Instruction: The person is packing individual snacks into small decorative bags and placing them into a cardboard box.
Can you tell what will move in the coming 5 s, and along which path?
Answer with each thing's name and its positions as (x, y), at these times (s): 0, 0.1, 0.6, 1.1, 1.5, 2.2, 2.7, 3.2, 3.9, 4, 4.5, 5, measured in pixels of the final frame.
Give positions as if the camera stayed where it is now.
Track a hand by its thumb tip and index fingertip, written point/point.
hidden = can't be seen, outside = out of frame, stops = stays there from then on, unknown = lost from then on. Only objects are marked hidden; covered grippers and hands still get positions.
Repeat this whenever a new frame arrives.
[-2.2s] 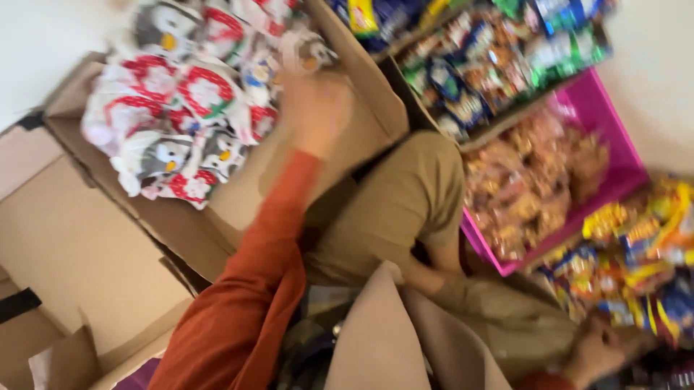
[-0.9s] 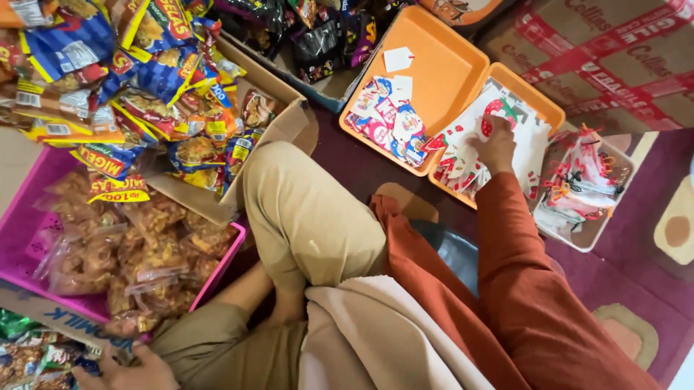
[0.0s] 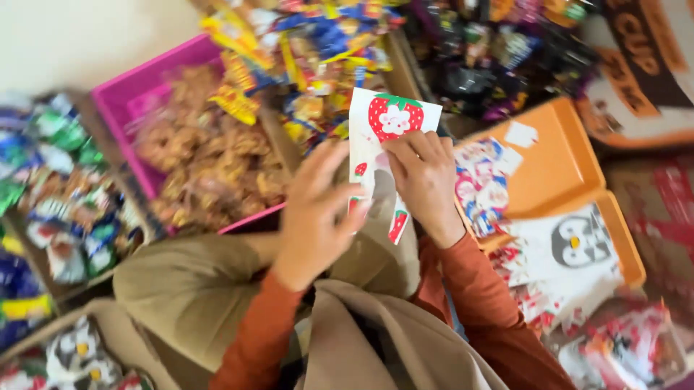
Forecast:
white strawberry-print gift bag: (393, 132) (374, 135) (319, 143) (304, 212) (307, 216) (310, 216) (282, 214) (253, 208) (281, 187) (268, 193) (260, 210) (119, 232)
clear packet of brown crackers: hidden hidden hidden (295, 170) (295, 170) (295, 170) (295, 170) (267, 157) (269, 206) (267, 216) (201, 235) (116, 259)
left hand: (367, 200)/(361, 190) (369, 198)/(361, 190) (297, 187)/(304, 175) (268, 216)/(271, 212) (246, 221)/(251, 213) (296, 230)/(301, 234) (272, 229)/(282, 230) (233, 241)/(234, 220) (256, 232)/(254, 207) (261, 234)/(254, 207) (273, 238)/(269, 207) (140, 277)/(85, 258)
right hand: (392, 149)/(387, 146) (373, 155)/(367, 154) (349, 171)/(340, 170) (335, 190)/(336, 175) (337, 181)/(338, 174) (323, 183)/(319, 177) (307, 203)/(306, 206) (281, 166)/(257, 155) (280, 213)/(286, 202) (279, 228)/(281, 215) (265, 221)/(263, 218) (224, 188)/(212, 187)

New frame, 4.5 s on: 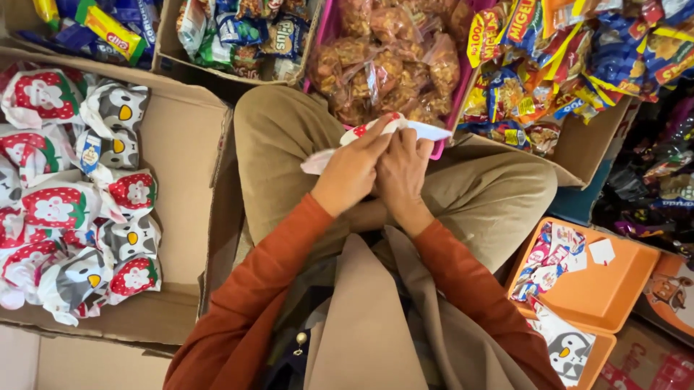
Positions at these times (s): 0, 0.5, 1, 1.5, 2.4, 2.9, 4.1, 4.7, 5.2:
white strawberry-print gift bag: (380, 132) (267, 55) (197, 30) (217, 45) (280, 133) (245, 146) outside (322, 106) (380, 152)
clear packet of brown crackers: (322, 116) (246, 80) (180, 64) (196, 67) hidden hidden hidden hidden hidden
yellow and green snack packet: (111, 30) (111, 30) (111, 30) (111, 30) (111, 30) (111, 30) (58, 5) (359, 129) (379, 168)
left hand: (371, 166)/(389, 136) (249, 112)/(223, 56) (191, 91)/(155, 40) (204, 96)/(181, 44) (263, 162)/(282, 118) (248, 153)/(250, 96) (74, 22)/outside (311, 120)/(280, 68) (365, 160)/(364, 156)
right hand: (374, 145)/(376, 142) (383, 91)/(377, 81) (261, 17)/outside (293, 8)/outside (277, 155)/(275, 151) (254, 142)/(252, 124) outside (361, 135)/(356, 126) (387, 175)/(392, 166)

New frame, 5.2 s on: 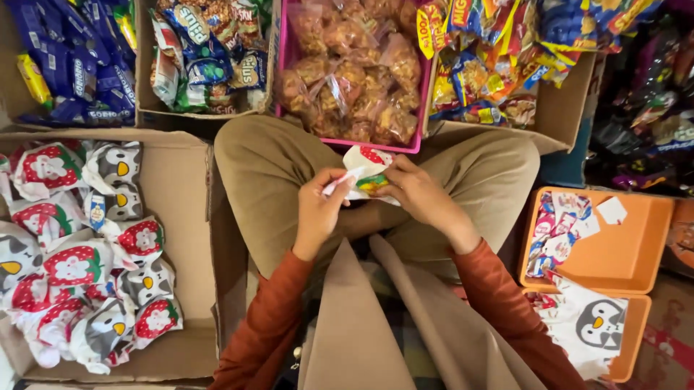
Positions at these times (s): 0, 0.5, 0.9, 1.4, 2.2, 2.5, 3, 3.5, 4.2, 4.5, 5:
white strawberry-print gift bag: (367, 171) (357, 176) (370, 183) (376, 184) (403, 191) (411, 203) (465, 229) (462, 230) (471, 231) (492, 234) (495, 230)
white paper gift tag: (612, 211) (612, 211) (612, 211) (612, 211) (612, 211) (612, 211) (612, 211) (612, 211) (615, 207) (616, 233) (616, 233)
left hand: (353, 182)/(352, 177) (342, 182)/(343, 174) (344, 180)/(344, 172) (378, 196)/(379, 163) (387, 189)/(397, 167) (405, 199)/(412, 169) (482, 236)/(460, 247) (472, 229)/(458, 234) (477, 225)/(469, 231) (505, 228)/(485, 240) (509, 226)/(488, 238)
right hand: (378, 192)/(382, 182) (361, 175)/(372, 160) (395, 175)/(399, 156) (383, 183)/(377, 179) (395, 163)/(392, 160) (414, 160)/(409, 162) (502, 156)/(504, 149) (567, 233)/(578, 230) (612, 219)/(617, 225) (553, 248)/(557, 244) (566, 190)/(578, 195)

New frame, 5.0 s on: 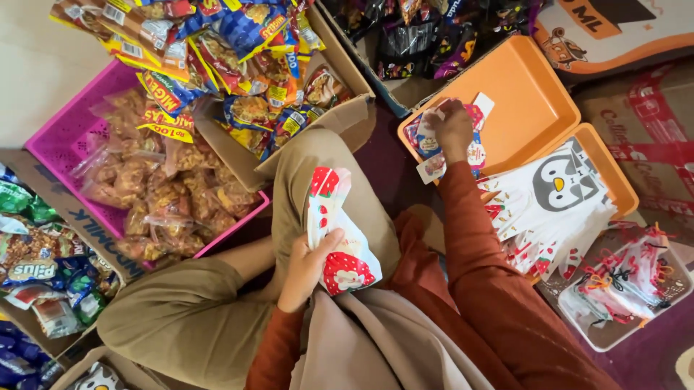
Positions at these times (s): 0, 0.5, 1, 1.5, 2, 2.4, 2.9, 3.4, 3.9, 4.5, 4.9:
white strawberry-print gift bag: (338, 241) (317, 243) (268, 272) (255, 275) (252, 273) (228, 265) (228, 250) (235, 280) (275, 284) (272, 262) (264, 252)
printed gift tag with red string: (436, 117) (355, 197) (296, 240) (277, 240) (273, 243) (244, 213) (233, 224) (222, 235) (296, 270) (265, 227) (256, 232)
left hand: (346, 230)/(339, 251) (317, 233)/(318, 243) (272, 268)/(273, 277) (258, 273)/(262, 279) (253, 270)/(258, 276) (234, 266)/(240, 263) (232, 250)/(218, 243) (255, 273)/(243, 264) (270, 291)/(267, 265) (269, 265)/(268, 266) (264, 251)/(261, 249)
right hand: (429, 116)/(443, 110) (364, 186)/(376, 174) (304, 215)/(302, 206) (274, 215)/(268, 210) (290, 219)/(289, 214) (264, 226)/(249, 219) (226, 241)/(201, 220) (219, 283)/(207, 273) (260, 269)/(248, 244) (272, 227)/(270, 217) (272, 232)/(267, 214)

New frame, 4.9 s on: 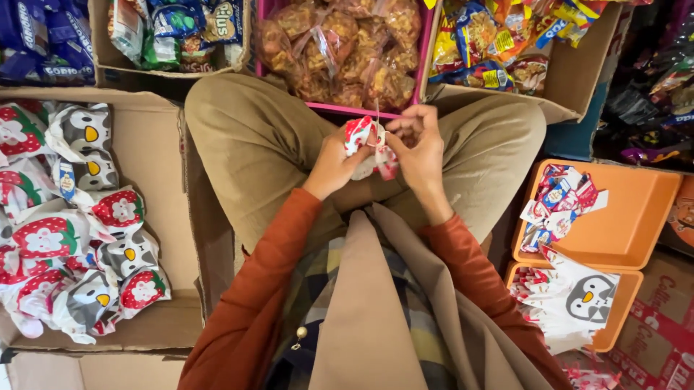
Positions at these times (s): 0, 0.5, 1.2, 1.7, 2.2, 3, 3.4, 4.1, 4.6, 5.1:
white strawberry-print gift bag: (369, 148) (372, 158) (388, 188) (386, 180) (396, 181) (400, 194) (407, 187) (388, 150) (100, 154) (40, 196)
printed gift tag with red string: (378, 125) (399, 130) (384, 121) hidden hidden hidden (391, 170) (394, 124) hidden hidden
left hand: (375, 147)/(373, 144) (375, 150)/(379, 153) (372, 172)/(397, 176) (372, 173)/(391, 171) (391, 173)/(398, 151) (398, 169)/(406, 161) (412, 177)/(419, 170) (397, 180)/(372, 120) (134, 158)/(71, 151) (66, 195)/(8, 207)
right hand: (386, 137)/(399, 118) (399, 132)/(391, 132) (421, 147)/(431, 136) (414, 157)/(418, 149) (399, 163)/(402, 153) (417, 168)/(412, 180) (423, 168)/(416, 165) (458, 101)/(463, 94) (504, 102)/(513, 98) (515, 105)/(527, 110)

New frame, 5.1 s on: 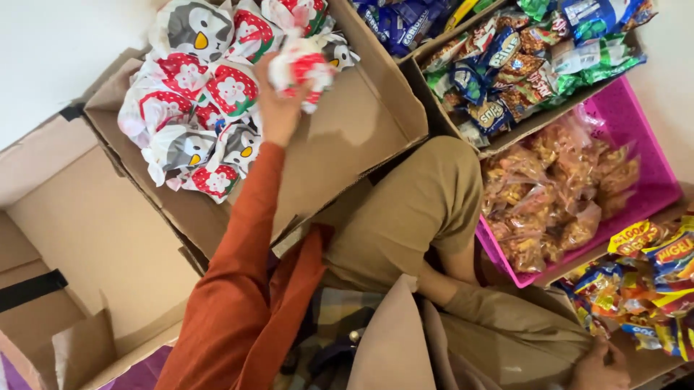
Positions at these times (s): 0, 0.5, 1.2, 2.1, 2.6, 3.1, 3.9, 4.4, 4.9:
white strawberry-print gift bag: (301, 70) (350, 64) (381, 98) stops
white penguin-print gift bag: outside outside outside outside outside outside outside (662, 349) (643, 388)
left hand: (311, 85)/(279, 55) (342, 80)/(345, 48) (540, 185)/(532, 144) (460, 148)/(476, 115) (541, 226)/(569, 199) (602, 315)/(640, 302) (566, 315)/(581, 321) (549, 295)/(570, 300) (553, 273)/(559, 268)
right hand: (608, 336)/(610, 347) (604, 343)/(607, 352) (650, 388)/(655, 388) outside outside outside (588, 335)/(604, 334) (553, 321)/(559, 316) (587, 350)/(596, 344)

